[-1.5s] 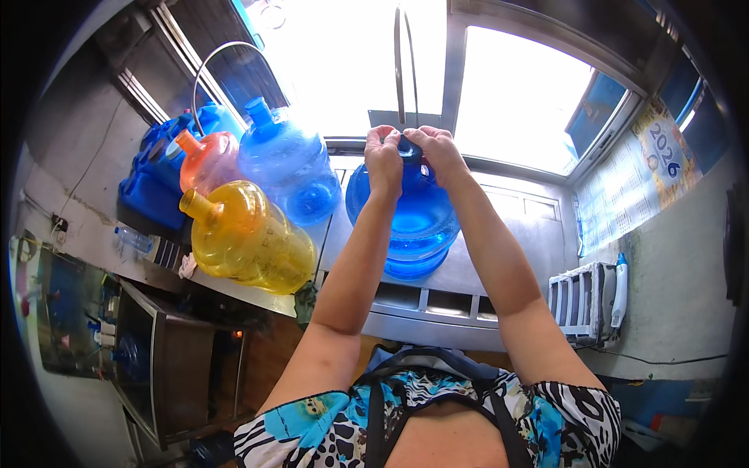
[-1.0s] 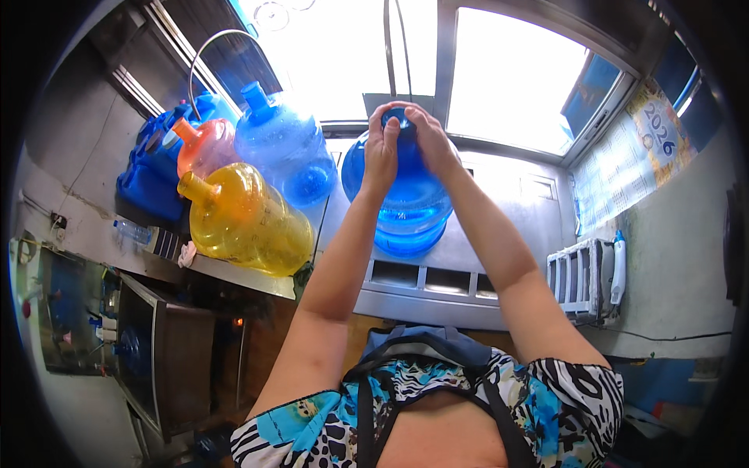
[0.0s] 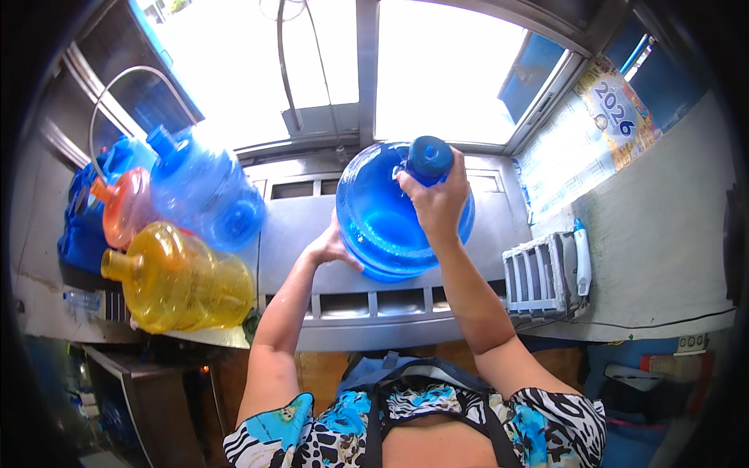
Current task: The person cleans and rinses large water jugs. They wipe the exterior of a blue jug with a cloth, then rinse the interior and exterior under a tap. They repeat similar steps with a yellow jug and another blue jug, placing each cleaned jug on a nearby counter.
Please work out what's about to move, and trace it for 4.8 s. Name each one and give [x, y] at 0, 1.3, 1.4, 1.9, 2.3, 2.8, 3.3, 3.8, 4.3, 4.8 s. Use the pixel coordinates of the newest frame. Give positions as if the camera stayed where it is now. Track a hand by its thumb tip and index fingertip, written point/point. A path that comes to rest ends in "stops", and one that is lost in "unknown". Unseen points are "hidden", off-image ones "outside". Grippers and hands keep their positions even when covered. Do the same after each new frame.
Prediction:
filled blue water jug: [404, 211] [502, 165] stops
dark green cloth: [250, 324] [250, 324] [250, 324] [259, 330] [338, 283] [391, 238] [426, 181] [268, 232] [285, 159] [272, 218]
left hand: [360, 268]/[354, 213] [513, 219]/[462, 181] [479, 217]/[458, 189] [279, 326]/[268, 329] [352, 307]/[346, 291] [324, 327]/[315, 303] [302, 358]/[292, 346] [316, 328]/[307, 316] [304, 345]/[296, 337] [287, 329]/[281, 321]
right hand: [402, 172]/[431, 151] [532, 117]/[546, 111] [535, 114]/[550, 109] [498, 170]/[518, 161] [360, 271]/[343, 288] [383, 261]/[391, 248] [405, 207]/[420, 194] [296, 234]/[292, 237] [295, 177]/[287, 171] [298, 247]/[284, 249]

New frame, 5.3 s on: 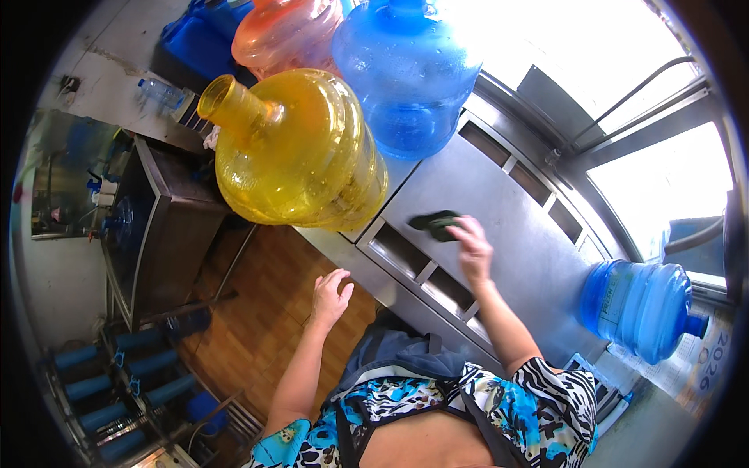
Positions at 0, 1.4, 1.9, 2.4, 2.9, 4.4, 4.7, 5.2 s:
dark green cloth: [437, 223] [502, 364] [317, 255] [162, 300] [121, 267] [139, 263] [132, 243] [219, 302]
left hand: [352, 287]/[348, 275] [326, 341]/[328, 329] [292, 340]/[291, 325] [156, 291]/[167, 271] [122, 258]/[117, 255] [140, 259]/[139, 259] [125, 232]/[129, 231] [224, 284]/[232, 237]
right hand: [464, 241]/[452, 231] [496, 373]/[509, 364] [333, 263]/[327, 246] [170, 293]/[158, 286] [119, 256]/[126, 262] [145, 267]/[143, 258] [141, 244]/[141, 231] [217, 283]/[221, 278]

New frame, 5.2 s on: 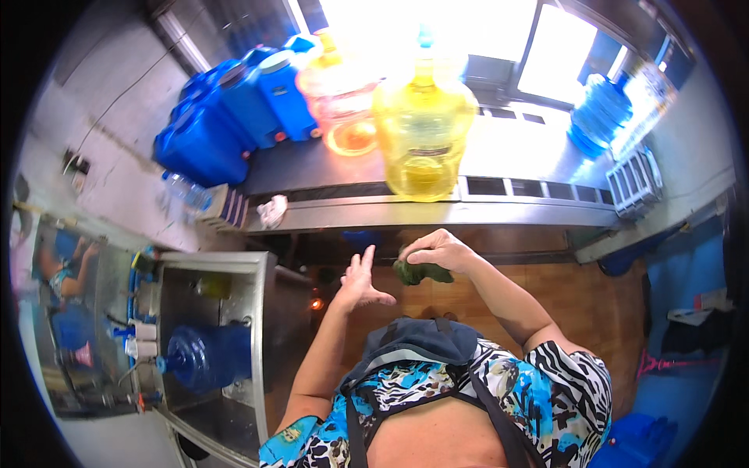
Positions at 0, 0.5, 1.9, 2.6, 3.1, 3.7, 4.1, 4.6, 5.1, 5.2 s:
dark green cloth: [421, 271] [513, 208] [577, 163] [581, 172] stops
yellow water jug: [424, 135] [424, 135] [492, 128] [526, 105] [525, 107] [520, 108] [519, 109] [512, 110] [503, 113] [503, 113]
left hand: [385, 296]/[363, 246] [336, 117]/[333, 133] [496, 113]/[477, 118] [562, 115]/[526, 74] [562, 115]/[527, 75] [559, 115]/[527, 75] [551, 114]/[523, 73] [539, 109]/[513, 70] [611, 218]/[610, 200] [620, 219]/[612, 203]
right hand: [405, 257]/[400, 258] [507, 169]/[499, 177] [577, 169]/[581, 168] [517, 90]/[501, 100] [513, 78]/[502, 87] [538, 124]/[534, 122] [592, 218]/[592, 218] [645, 216]/[643, 214] [639, 207]/[638, 208] [637, 205]/[637, 207]

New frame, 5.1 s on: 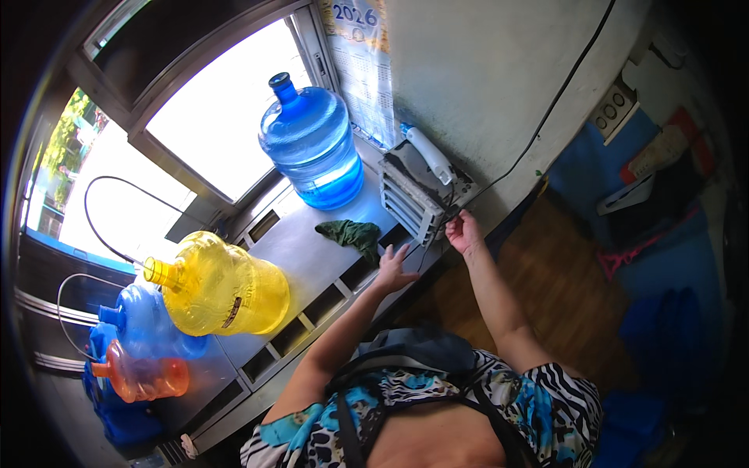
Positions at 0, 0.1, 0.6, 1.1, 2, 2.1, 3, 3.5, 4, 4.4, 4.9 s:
purple plastic seal sleeve: hidden hidden hidden hidden [480, 216] [484, 210] [338, 220] [313, 76] [300, 69] [289, 73] [285, 64]
grey plastic drawer: [421, 212] [421, 212] [421, 212] [466, 221] [460, 230] stops
black power cord: [486, 187] [488, 184] [499, 198] [476, 164] [492, 166] [496, 165] [450, 105] stops
left hand: [415, 275]/[405, 248] [436, 255]/[418, 234] [447, 238]/[434, 239] [423, 224]/[409, 217] [449, 255]/[438, 245] [454, 260]/[442, 248] [332, 217]/[336, 236] [264, 148]/[286, 154] [270, 106]/[279, 111] [276, 83]/[288, 84] [275, 83]/[281, 82]
right hand: [459, 208]/[457, 214] [454, 210]/[454, 214] [460, 220]/[465, 222] [485, 232]/[493, 230] [475, 216]/[481, 215] [487, 204]/[490, 211] [361, 204]/[362, 214] [333, 69]/[337, 87] [305, 56]/[319, 61] [290, 58]/[298, 64] [292, 67]/[295, 72]

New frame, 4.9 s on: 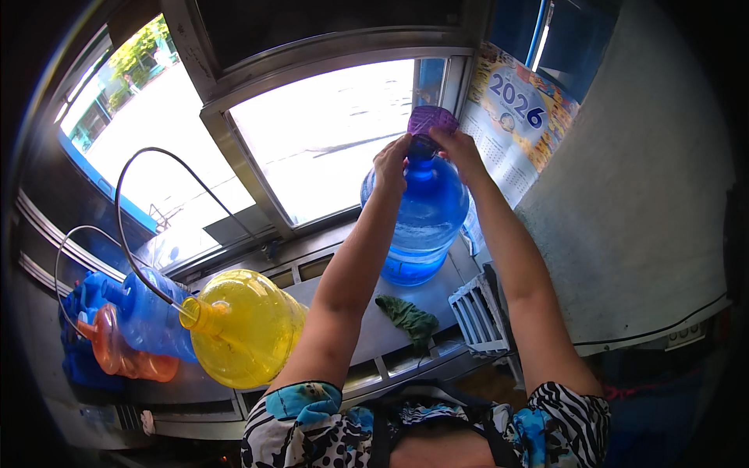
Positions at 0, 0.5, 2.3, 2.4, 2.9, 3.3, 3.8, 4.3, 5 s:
dark green cloth: [410, 318] [410, 318] [410, 318] [410, 318] [410, 318] [397, 306] [414, 309] [414, 309] hidden
purple plastic seal sleeve: [432, 123] [433, 126] [420, 147] [420, 146] [419, 146] [419, 146] [419, 146] [419, 146] hidden
left hand: [406, 134]/[410, 135] [410, 141]/[413, 138] [436, 163]/[411, 142] [434, 165]/[401, 146] [397, 325]/[398, 310] [339, 435]/[328, 423] outside outside outside
right hand: [435, 127]/[431, 131] [431, 146]/[425, 137] [418, 350]/[415, 338] [417, 364]/[414, 354] [409, 368]/[401, 345] [410, 327]/[401, 316] [409, 348]/[404, 340] outside outside

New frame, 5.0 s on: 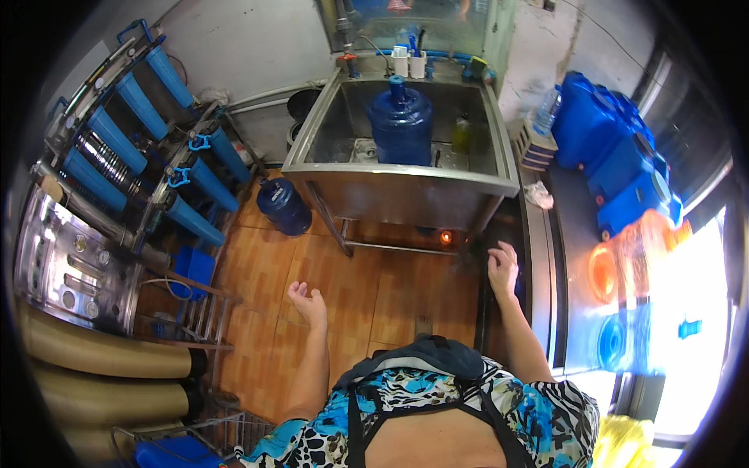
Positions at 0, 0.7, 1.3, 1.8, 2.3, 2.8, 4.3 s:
blue plastic cap opener: [413, 43] [413, 43] [413, 43] [413, 43] [424, 34] [435, 25] [439, 59]
left hand: [314, 291]/[296, 282] [308, 169]/[307, 165] [362, 78]/[360, 73] [357, 67]/[353, 62] [420, 90]/[417, 91] [407, 84]/[404, 89] [410, 87]/[402, 77]
right hand: [493, 257]/[492, 252] [431, 174]/[438, 167] [435, 169]/[442, 177] [418, 108]/[419, 108] [405, 54]/[410, 51] [424, 33]/[435, 20] [436, 54]/[442, 54]

